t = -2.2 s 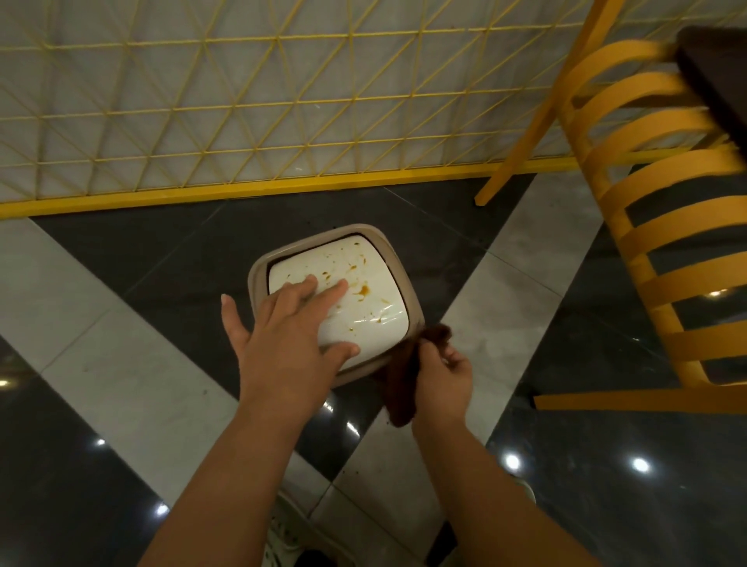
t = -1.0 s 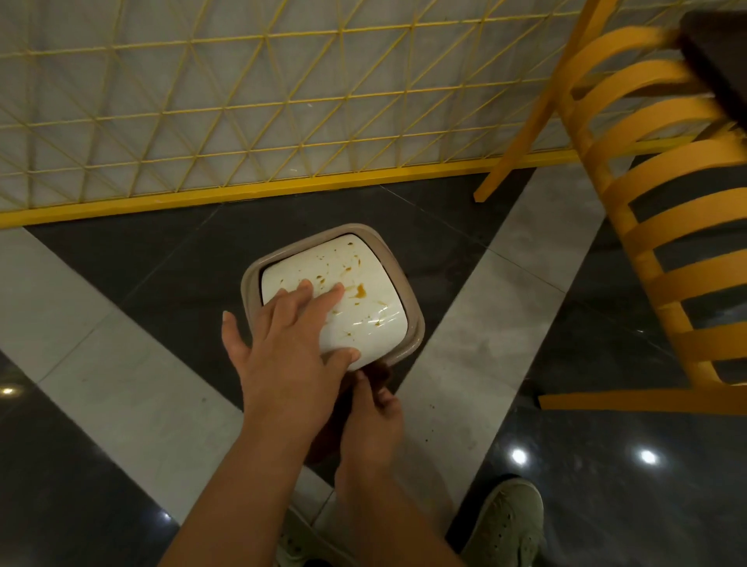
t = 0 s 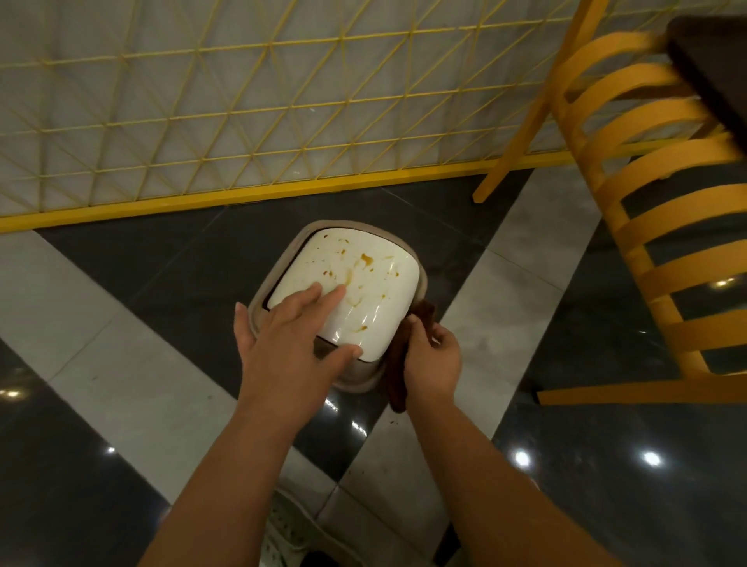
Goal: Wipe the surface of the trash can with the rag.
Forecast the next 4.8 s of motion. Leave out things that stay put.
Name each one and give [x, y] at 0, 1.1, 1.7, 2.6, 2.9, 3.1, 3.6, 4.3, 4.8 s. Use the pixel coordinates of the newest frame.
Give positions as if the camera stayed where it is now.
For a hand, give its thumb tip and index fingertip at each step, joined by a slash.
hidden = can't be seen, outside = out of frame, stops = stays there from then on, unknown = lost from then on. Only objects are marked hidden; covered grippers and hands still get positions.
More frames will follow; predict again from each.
beige trash can with white swing lid: [341, 298] [336, 299] [353, 287] [357, 287] [343, 288] [338, 288] [329, 281] [340, 311] [341, 310]
dark brown rag: [404, 354] [391, 381] [411, 384] [345, 392] [415, 359] [402, 365] [432, 332] [395, 407] [394, 344]
left hand: [358, 340]/[340, 274] [356, 338]/[338, 275] [347, 338]/[342, 282] [337, 337]/[330, 331] [341, 342]/[334, 343] [340, 341]/[330, 347] [323, 324]/[280, 319] [334, 329]/[302, 278] [323, 317]/[309, 274]
right hand: [416, 317]/[422, 317] [395, 353]/[405, 346] [412, 344]/[412, 340] [365, 370]/[381, 368] [428, 330]/[440, 326] [411, 338]/[420, 327] [454, 306]/[451, 299] [405, 378]/[415, 374] [404, 333]/[412, 313]

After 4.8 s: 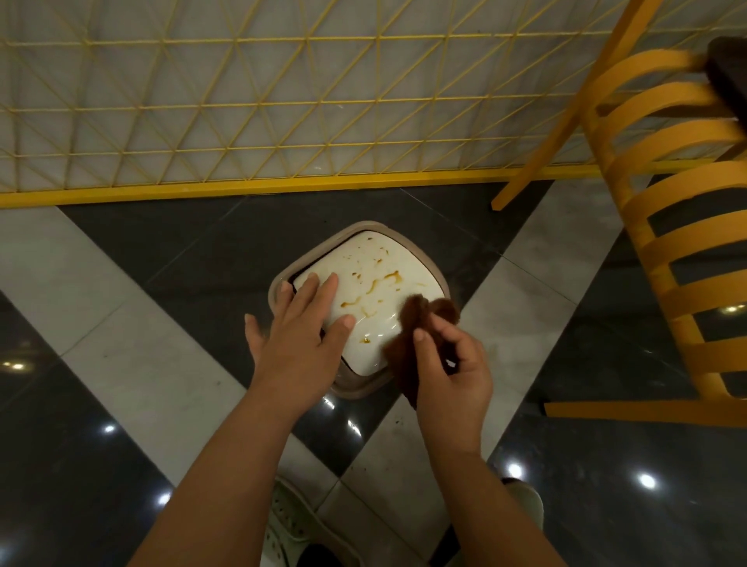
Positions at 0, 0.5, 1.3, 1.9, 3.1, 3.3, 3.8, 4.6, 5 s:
beige trash can with white swing lid: [363, 305] [365, 304] [367, 301] [366, 301] [326, 319] stops
dark brown rag: [414, 343] [385, 367] [376, 351] [364, 387] [409, 365] [363, 355] [362, 341] [371, 335] [401, 351]
left hand: [345, 311]/[334, 268] [344, 309]/[337, 269] [347, 310]/[338, 268] [349, 311]/[338, 267] [341, 355]/[279, 281] [325, 353]/[280, 278] stops
right hand: [425, 332]/[435, 313] [390, 362]/[391, 340] [380, 352]/[379, 330] [369, 381]/[371, 361] [417, 355]/[414, 333] [367, 346]/[360, 328] [364, 337]/[352, 313] [384, 280]/[353, 266] [428, 299]/[418, 273]

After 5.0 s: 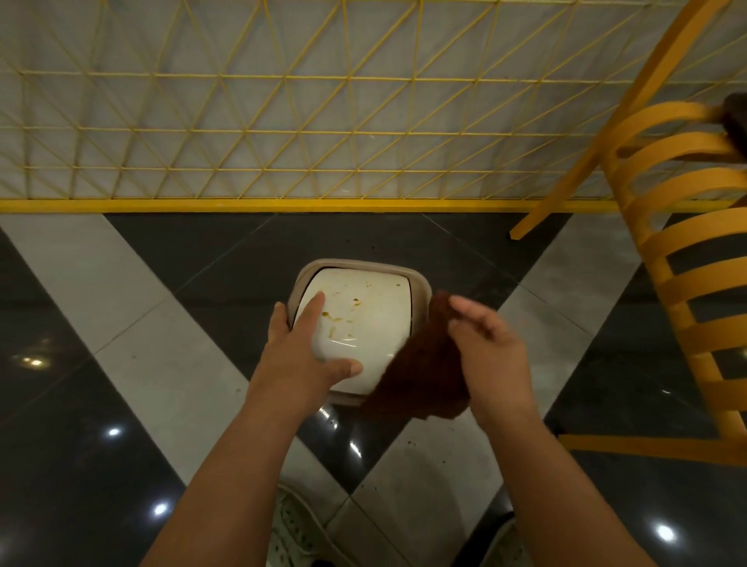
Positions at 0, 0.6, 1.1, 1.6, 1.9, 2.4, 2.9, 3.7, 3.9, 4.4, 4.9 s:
beige trash can with white swing lid: [357, 331] [358, 332] [356, 330] [344, 323] [355, 330] [354, 330] [348, 331] stops
dark brown rag: [427, 368] [402, 306] [394, 277] [401, 316] [388, 343] [374, 352] [420, 406] [392, 343] [363, 322] [359, 324] [368, 341]
left hand: [355, 362]/[316, 290] [354, 363]/[317, 290] [354, 362]/[317, 290] [318, 340]/[281, 281] [366, 365]/[304, 286] [352, 367]/[304, 280] [361, 362]/[293, 289] [349, 371]/[287, 296] stops
right hand: [455, 321]/[447, 296] [418, 317]/[418, 291] [403, 285]/[393, 271] [392, 312]/[396, 308] [379, 358]/[377, 332] [369, 372]/[364, 348] [420, 388]/[424, 368] [384, 355]/[381, 334] [355, 343]/[345, 324] [353, 343]/[343, 322] [362, 361]/[355, 338]

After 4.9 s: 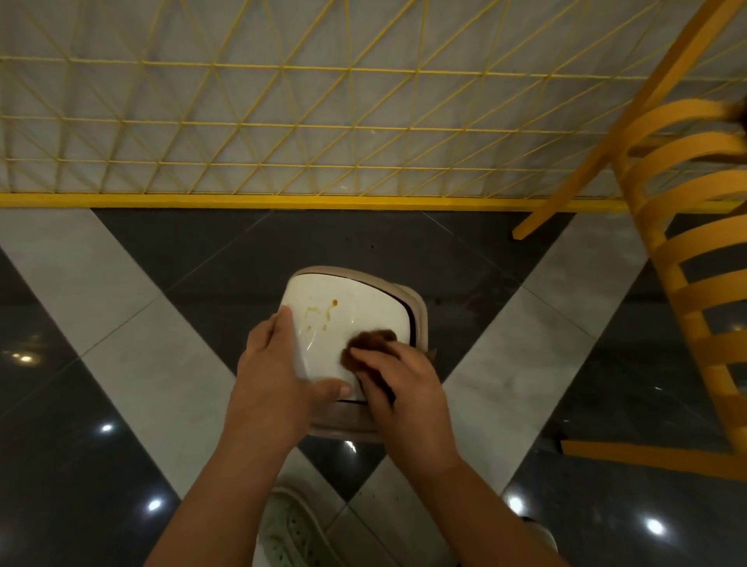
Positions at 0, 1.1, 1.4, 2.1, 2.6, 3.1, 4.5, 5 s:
beige trash can with white swing lid: [348, 345] [352, 340] [353, 340] [345, 337] [346, 344] [346, 350] [325, 356] [318, 368]
dark brown rag: [369, 352] [416, 407] [419, 397] [423, 424] [333, 351] [335, 330] [343, 314] [411, 387]
left hand: [347, 386]/[284, 302] [343, 374]/[296, 287] [344, 374]/[296, 285] [335, 371]/[278, 290] [320, 372]/[283, 305] [330, 381]/[286, 306] [321, 375]/[271, 287] [308, 377]/[242, 298]
right hand: [362, 373]/[355, 348] [409, 396]/[409, 370] [410, 384]/[403, 364] [414, 401]/[405, 375] [312, 396]/[293, 369] [325, 373]/[312, 345] [317, 368]/[300, 337] [410, 347]/[400, 338]

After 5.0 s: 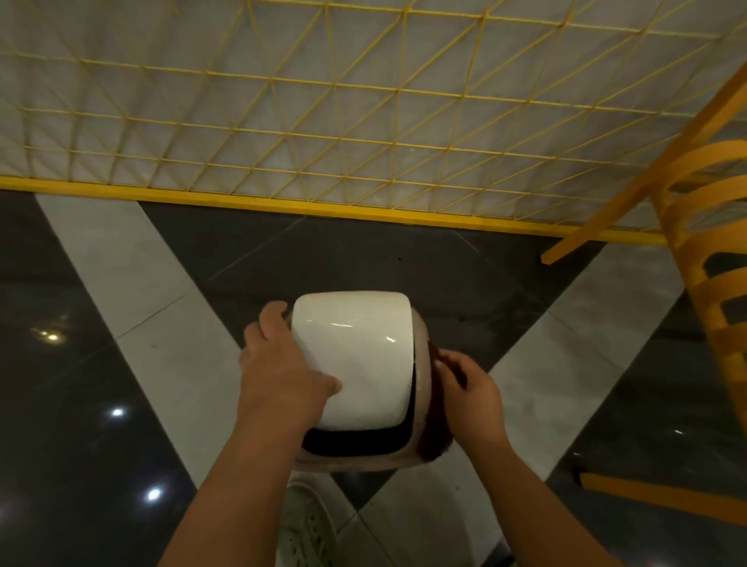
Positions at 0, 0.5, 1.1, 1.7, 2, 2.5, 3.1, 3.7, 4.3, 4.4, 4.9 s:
beige trash can with white swing lid: [353, 372] [357, 390] [360, 387] [349, 367] [344, 365] [345, 361] [349, 356] [348, 357] [385, 362] [380, 364] [419, 353]
dark brown rag: [439, 400] [464, 355] [447, 363] [477, 390] [418, 395] [417, 346] [413, 341] [425, 365] [456, 385] [448, 389] [493, 330]
left hand: [342, 379]/[286, 298] [363, 376]/[321, 304] [368, 375]/[333, 295] [390, 376]/[350, 290] [377, 391]/[349, 295] [378, 394]/[350, 294] [376, 393]/[353, 294] [380, 393]/[351, 294] [329, 311]/[307, 298] [313, 322]/[305, 310] [361, 340]/[351, 324]
right hand: [440, 361]/[430, 350] [460, 341]/[481, 312] [441, 343]/[435, 320] [468, 371]/[473, 340] [411, 408]/[406, 374] [410, 335]/[401, 319] [411, 331]/[401, 314] [422, 344]/[415, 322] [451, 379]/[461, 345] [436, 386]/[457, 352] [488, 330]/[500, 296]

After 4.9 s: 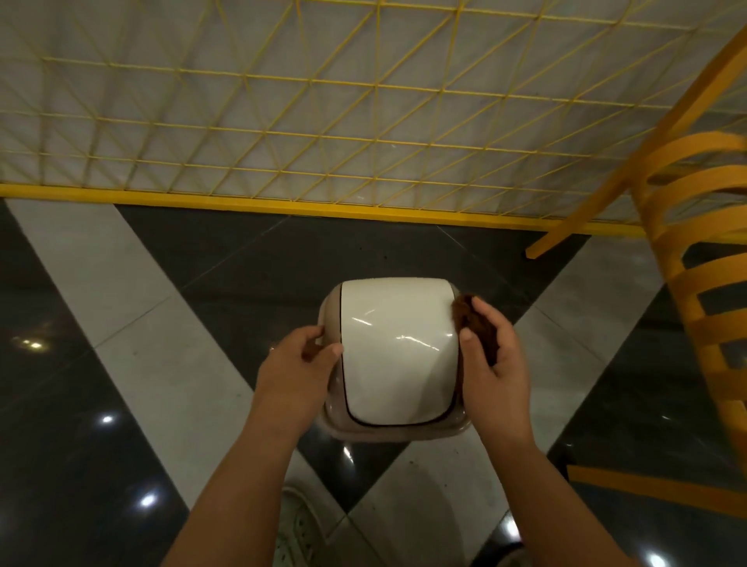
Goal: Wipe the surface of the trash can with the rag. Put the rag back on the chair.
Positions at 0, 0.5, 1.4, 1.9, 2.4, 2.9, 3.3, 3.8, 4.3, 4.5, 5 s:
dark brown rag: [472, 330] [419, 296] [457, 324] [469, 439] [360, 458] [453, 447] [452, 453] [489, 478] [572, 533] [525, 466] [509, 457]
left hand: [339, 344]/[329, 327] [350, 272]/[367, 252] [376, 316]/[372, 272] [377, 319]/[373, 273] [376, 319]/[372, 273] [377, 312]/[376, 269] [377, 315]/[374, 270] [410, 358]/[403, 289] [532, 494]/[507, 453] [494, 424]/[498, 386] [471, 436]/[452, 318]
right hand: [467, 329]/[478, 295] [418, 315]/[416, 272] [457, 351]/[451, 313] [461, 453]/[470, 417] [345, 469]/[347, 426] [478, 418]/[490, 398] [468, 415]/[474, 397] [496, 438]/[495, 416] [638, 435]/[618, 346] [676, 397]/[542, 391] [575, 420]/[559, 369]

